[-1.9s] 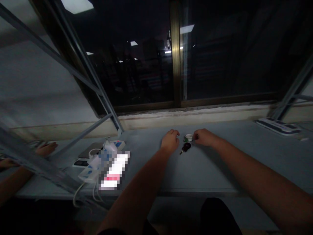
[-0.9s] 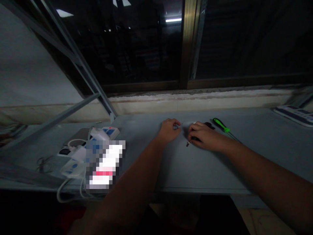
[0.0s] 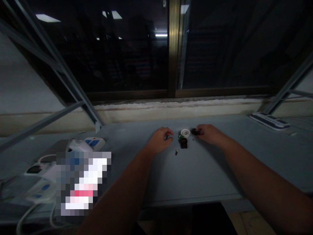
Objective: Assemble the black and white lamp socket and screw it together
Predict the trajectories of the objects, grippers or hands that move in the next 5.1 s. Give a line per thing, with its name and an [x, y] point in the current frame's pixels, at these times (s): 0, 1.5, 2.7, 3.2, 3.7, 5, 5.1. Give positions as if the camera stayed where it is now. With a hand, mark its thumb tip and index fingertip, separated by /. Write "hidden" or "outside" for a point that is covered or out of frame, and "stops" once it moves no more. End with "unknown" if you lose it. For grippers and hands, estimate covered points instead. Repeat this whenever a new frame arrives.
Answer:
black plastic socket housing half: [195, 131] [191, 139] [177, 135] [177, 136] [177, 137] [163, 125] [164, 125]
small green socket insert: [181, 138] hidden hidden hidden hidden [172, 139] [177, 135]
left hand: [170, 139]/[173, 135] [172, 139]/[176, 134] [180, 140]/[178, 130] [183, 143]/[180, 134] [184, 144]/[182, 135] [162, 125]/[162, 122] [163, 125]/[163, 122]
right hand: [198, 137]/[196, 133] [194, 140]/[192, 139] [188, 130]/[191, 130] [184, 138]/[183, 138] [182, 141]/[181, 141] [175, 142]/[172, 141] [178, 138]/[179, 137]

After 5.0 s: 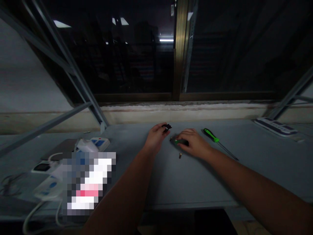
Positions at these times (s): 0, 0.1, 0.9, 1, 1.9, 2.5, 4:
black plastic socket housing half: [167, 127] [168, 127] [173, 131] [173, 131] [178, 134] stops
small green socket insert: [176, 141] [181, 137] [186, 131] [187, 131] [185, 134] [184, 135] [182, 134]
left hand: [166, 127]/[166, 124] [167, 127]/[167, 124] [176, 130]/[175, 131] [176, 130]/[175, 130] [178, 132]/[174, 130] [182, 134]/[175, 132] [185, 137]/[179, 134]
right hand: [179, 144]/[176, 143] [182, 140]/[183, 140] [188, 132]/[189, 129] [188, 132]/[188, 128] [185, 138]/[186, 132] [186, 139]/[184, 134] [184, 138]/[184, 135]

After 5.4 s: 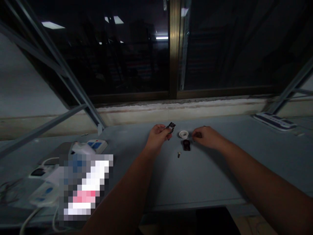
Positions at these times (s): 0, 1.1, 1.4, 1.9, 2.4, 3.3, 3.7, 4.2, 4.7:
black plastic socket housing half: [171, 127] [166, 128] [166, 130] [167, 130] [169, 132] [173, 131] [175, 129] stops
small green socket insert: hidden hidden hidden [162, 130] [163, 131] [169, 130] [171, 130] [172, 132] [173, 132]
left hand: [172, 127]/[165, 127] [164, 127]/[165, 126] [165, 127]/[166, 127] [170, 132]/[167, 126] [171, 133]/[169, 129] [171, 131]/[172, 128] [177, 133]/[175, 127] [178, 136]/[176, 128] [179, 136]/[176, 129]
right hand: [194, 138]/[192, 138] [174, 146]/[169, 136] [173, 146]/[168, 141] [171, 150]/[165, 140] [175, 149]/[171, 149] [179, 137]/[177, 135] [180, 135]/[177, 132] [181, 138]/[176, 134] [181, 138]/[177, 135]

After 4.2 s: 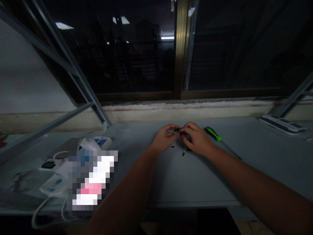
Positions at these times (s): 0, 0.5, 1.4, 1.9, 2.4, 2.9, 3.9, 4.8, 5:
right hand: [184, 137]/[179, 133] [184, 138]/[180, 135] [186, 137]/[182, 135] [185, 135]/[183, 135] [186, 134]/[184, 135] [185, 133]/[187, 132] [187, 129]/[189, 130] [185, 135]/[183, 135] [184, 135]/[182, 135]

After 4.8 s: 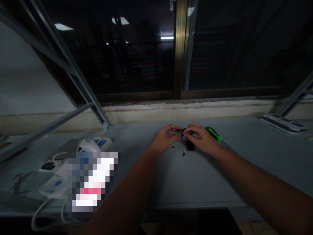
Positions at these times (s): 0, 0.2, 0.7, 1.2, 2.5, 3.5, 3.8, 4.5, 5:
black plastic socket housing half: [181, 132] [181, 132] [182, 131] [183, 131] [185, 134] [186, 135] [181, 131] [174, 128] [180, 131]
small green socket insert: [178, 132] [178, 132] [177, 132] [179, 133] [182, 135] [182, 136] [176, 131] [169, 128] [174, 131]
small metal terminal: [174, 147] [174, 147] [174, 147] [174, 147] [174, 147] [174, 147] [174, 147] [181, 137] [187, 128]
left hand: [182, 136]/[180, 129] [182, 136]/[180, 129] [183, 136]/[180, 128] [183, 136]/[181, 129] [186, 139]/[184, 131] [187, 142]/[186, 133] [181, 134]/[178, 128] [175, 130]/[173, 125] [181, 134]/[179, 128]
right hand: [185, 135]/[183, 135] [184, 135]/[182, 135] [185, 133]/[184, 132] [185, 132]/[189, 131] [189, 136]/[188, 130] [189, 136]/[188, 132] [190, 133]/[190, 127] [178, 148]/[176, 150] [189, 129]/[188, 128]

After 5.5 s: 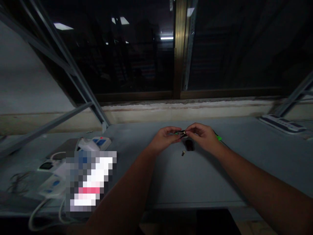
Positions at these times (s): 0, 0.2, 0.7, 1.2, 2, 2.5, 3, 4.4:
black plastic socket housing half: [181, 134] [182, 134] [182, 136] [180, 138] [172, 133] [174, 133] stops
small metal terminal: [184, 132] [184, 133] [184, 134] [183, 134] [176, 129] hidden hidden hidden
small metal terminal: [183, 153] [183, 153] [183, 153] [183, 153] [183, 153] [183, 144] [184, 135] [183, 135]
left hand: [183, 137]/[181, 131] [183, 135]/[181, 132] [183, 136]/[180, 134] [181, 136]/[183, 134] [173, 132]/[174, 129] [176, 131]/[175, 130] [180, 131]/[177, 131] [185, 135]/[181, 132]
right hand: [186, 133]/[186, 132] [188, 134]/[186, 134] [188, 136]/[186, 137] [187, 137]/[184, 138] [185, 155]/[182, 154] [186, 141]/[181, 140] [187, 135]/[187, 134] [188, 137]/[186, 138]

